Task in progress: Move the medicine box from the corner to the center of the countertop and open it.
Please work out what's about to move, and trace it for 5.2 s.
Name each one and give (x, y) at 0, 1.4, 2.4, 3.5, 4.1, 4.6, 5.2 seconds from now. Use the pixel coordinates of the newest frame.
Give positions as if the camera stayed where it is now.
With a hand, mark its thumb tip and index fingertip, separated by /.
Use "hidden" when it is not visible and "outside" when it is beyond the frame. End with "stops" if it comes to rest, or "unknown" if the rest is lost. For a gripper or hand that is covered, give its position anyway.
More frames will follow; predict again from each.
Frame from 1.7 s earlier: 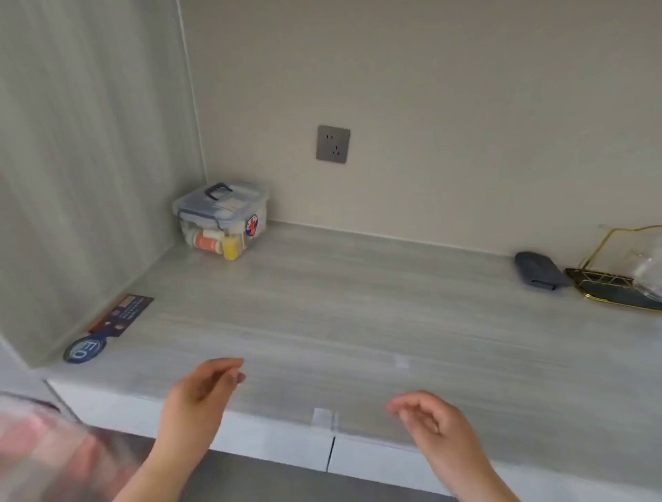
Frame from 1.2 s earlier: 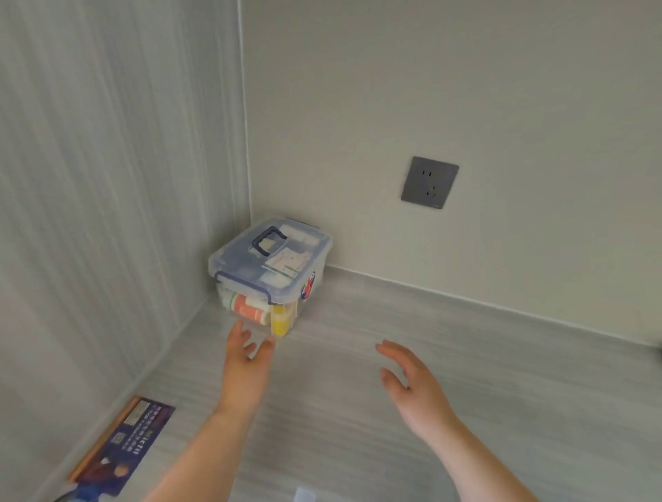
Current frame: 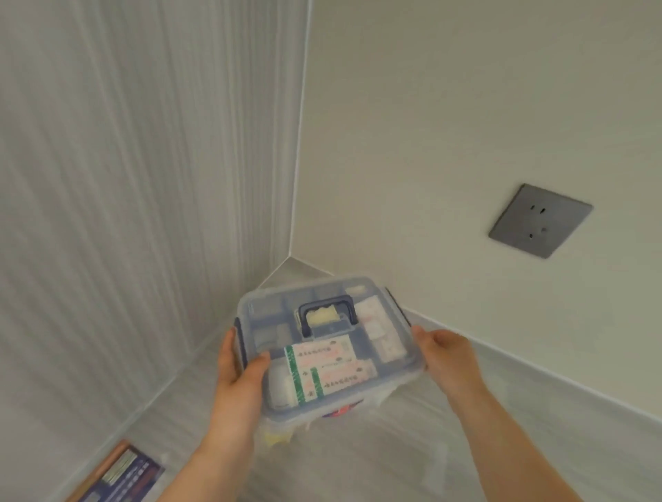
clear plastic medicine box: (329, 367) outside outside outside stops
clear lid with blue handle: (326, 340) outside outside (529, 448) (534, 451) stops
blue compartment tray: (327, 349) outside outside outside outside outside (342, 495)
left hand: (261, 349)/(237, 316) outside outside outside/(351, 448) outside outside (237, 481)/(234, 479)
right hand: (413, 326)/(424, 357) outside outside (557, 450)/(553, 447) (525, 484)/(523, 442) (420, 500)/(398, 478) (429, 421)/(418, 410)

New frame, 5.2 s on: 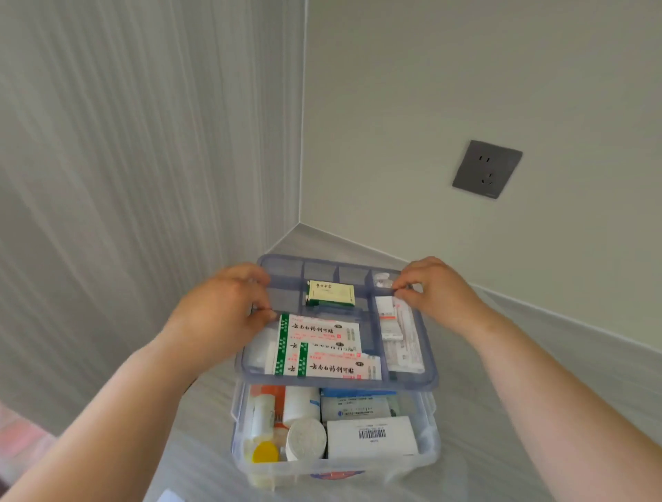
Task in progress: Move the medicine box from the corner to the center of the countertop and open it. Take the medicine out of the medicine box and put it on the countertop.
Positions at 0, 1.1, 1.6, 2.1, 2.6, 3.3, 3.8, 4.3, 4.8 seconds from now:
blue compartment tray: (336, 322) (338, 311) stops
blue and green loratadine carton: (359, 392) (359, 392) (359, 392) (361, 372) (361, 370) (485, 456) outside stops
bunch of white and green sachets: (357, 408) (357, 408) (357, 408) (357, 408) (357, 408) (357, 408) (357, 408) (357, 408) (343, 389)
left hand: (274, 302)/(271, 307) (300, 301)/(297, 302) (241, 299)/(257, 297) (343, 395)/(355, 358) (335, 366)/(342, 347) (448, 456)/(465, 434) outside/(463, 484) (342, 440)/(343, 439) (297, 426)/(295, 437)
right hand: (394, 288)/(388, 286) (377, 286)/(367, 284) (384, 315)/(380, 295) (392, 366)/(390, 337) (393, 360)/(394, 333) (539, 483)/(539, 447) outside/(550, 501) (404, 397)/(388, 367) (330, 416)/(337, 364)

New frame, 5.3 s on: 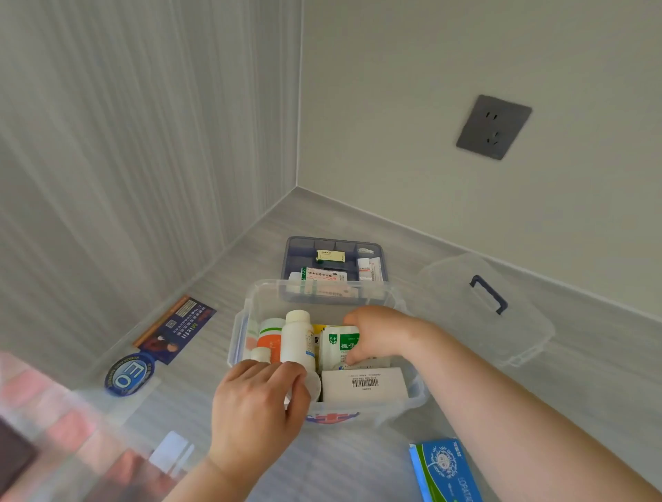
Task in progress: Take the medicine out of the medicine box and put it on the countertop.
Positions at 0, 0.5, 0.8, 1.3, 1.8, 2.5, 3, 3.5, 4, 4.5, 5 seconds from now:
bunch of white and green sachets: (346, 347) (487, 336) (500, 428) (493, 451) stops
white and green sachet: hidden (365, 351) (365, 351) (365, 351) (349, 352) (505, 396) (502, 431) stops
yellow medicine carton: hidden (357, 358) (357, 358) (357, 358) (357, 358) (357, 358) (357, 358) (339, 345) (336, 339) (407, 300) (461, 339)
left hand: (296, 371)/(293, 388) (333, 376)/(327, 388) (347, 385)/(337, 400) (314, 373)/(310, 386) (310, 372)/(303, 392) (315, 377)/(306, 396) (324, 374)/(319, 396) (318, 349)/(322, 353) (315, 348)/(316, 352) (324, 350)/(322, 356) (353, 324)/(362, 287)
right hand: (341, 357)/(344, 340) (476, 331)/(483, 332) (493, 423)/(493, 414) (423, 316)/(410, 296) (348, 349)/(343, 314) (506, 384)/(496, 374) (493, 337)/(495, 315) (348, 341)/(352, 327) (350, 336)/(343, 317) (413, 278)/(412, 259) (460, 302)/(473, 290)

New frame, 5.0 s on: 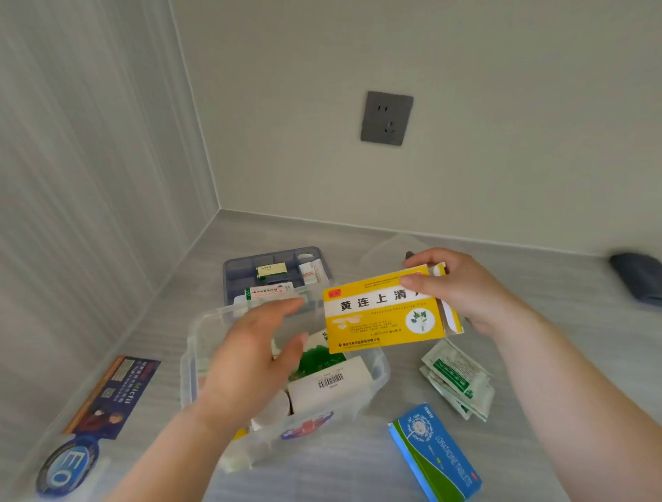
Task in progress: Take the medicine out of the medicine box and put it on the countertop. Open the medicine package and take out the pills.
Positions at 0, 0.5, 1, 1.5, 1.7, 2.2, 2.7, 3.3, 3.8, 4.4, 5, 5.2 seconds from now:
yellow medicine carton: (387, 309) (644, 419) outside (620, 395) (594, 372) (550, 328) (567, 338) (568, 353) (631, 351) (627, 361) (616, 360) (611, 363)
blister pack of brown pills: hidden hidden hidden hidden hidden (505, 343) (570, 339) (571, 386) stops
left hand: (303, 328)/(303, 290) (492, 433)/(460, 322) (567, 461)/(549, 349) (495, 449)/(495, 352) (486, 424)/(498, 339) (474, 397)/(476, 310) (496, 374)/(480, 304) (503, 392)/(482, 321) (523, 400)/(516, 324) (528, 404)/(498, 317) stops
right hand: (393, 278)/(400, 264) (486, 327)/(503, 319) (579, 363)/(624, 381) (535, 372)/(517, 367) (518, 375)/(511, 369) (514, 348)/(515, 356) (611, 343)/(610, 347) (614, 386)/(612, 375) (555, 360)/(569, 323) (552, 344)/(554, 322) (546, 342)/(548, 326) (559, 339)/(553, 328)

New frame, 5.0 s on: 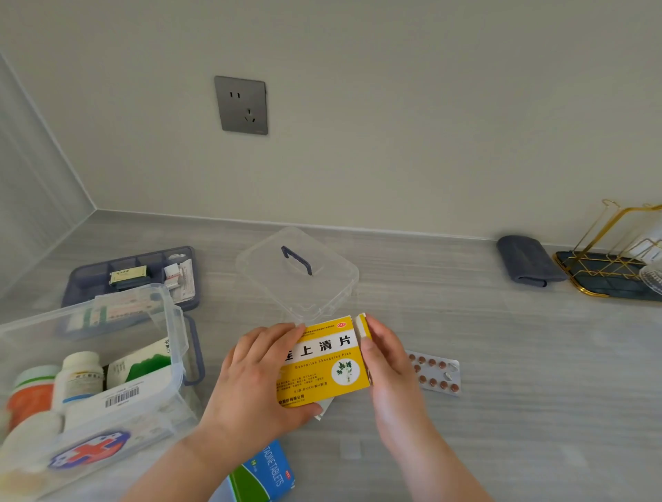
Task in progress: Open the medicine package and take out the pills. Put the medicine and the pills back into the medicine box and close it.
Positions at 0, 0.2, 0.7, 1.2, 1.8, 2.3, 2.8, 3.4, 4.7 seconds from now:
white and green sachet: (314, 380) (314, 380) (314, 380) (314, 380) (314, 380) (314, 380) hidden hidden (340, 354)
yellow medicine carton: (319, 361) (317, 364) (310, 364) (197, 335) (115, 335) (138, 334) (123, 363) (125, 368) (126, 357)
left hand: (325, 402)/(306, 314) (321, 405)/(304, 317) (314, 419)/(297, 327) (187, 386)/(133, 286) (102, 372)/(74, 285) (87, 375)/(111, 361) (56, 376)/(101, 365) (53, 363)/(91, 354) (196, 384)/(206, 372)
right hand: (356, 336)/(353, 319) (371, 332)/(360, 320) (341, 334)/(331, 313) (233, 301)/(225, 284) (118, 362)/(76, 293) (141, 344)/(107, 292) (120, 378)/(97, 330) (106, 382)/(117, 351) (329, 377)/(357, 327)

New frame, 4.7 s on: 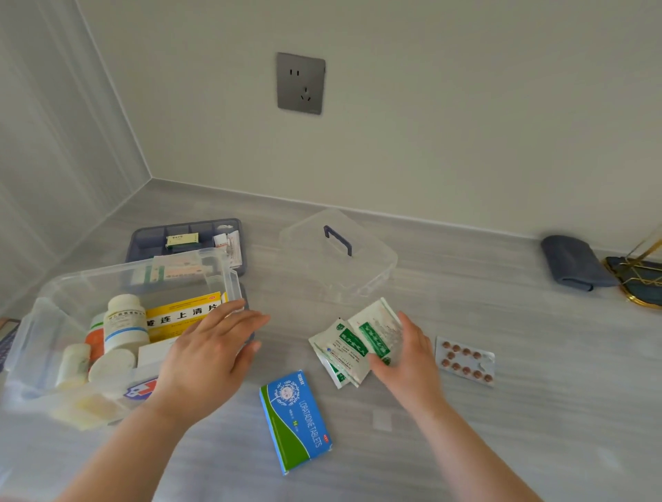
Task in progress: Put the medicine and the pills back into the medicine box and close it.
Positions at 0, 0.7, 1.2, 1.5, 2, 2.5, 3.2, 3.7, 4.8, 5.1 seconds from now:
blue and green loratadine carton: (296, 420) (296, 420) (296, 420) (296, 420) (296, 420) (296, 420) (303, 378) (159, 281) (199, 244) (214, 235)
bunch of white and green sachets: (339, 353) (339, 353) (339, 354) (341, 312) (182, 300) (169, 326) (169, 326) (169, 326) (180, 325) (182, 310)
white and green sachet: (379, 332) (445, 374) (445, 374) (445, 374) (445, 374) (445, 374) (445, 374) (445, 374) hidden hidden
left hand: (256, 339)/(260, 332) (259, 336)/(260, 334) (261, 326)/(264, 341) (196, 344)/(218, 338) (94, 362)/(116, 369) (97, 356)/(112, 372) (102, 356)/(123, 369) (76, 350)/(100, 362) (179, 326)/(185, 312) (185, 294)/(187, 293)
right hand: (367, 352)/(397, 308) (359, 343)/(376, 320) (329, 353)/(343, 352) (336, 306)/(342, 303) (178, 304)/(177, 291) (164, 296)/(160, 256) (280, 402)/(316, 336) (168, 304)/(138, 245) (196, 276)/(187, 208) (208, 265)/(203, 200)

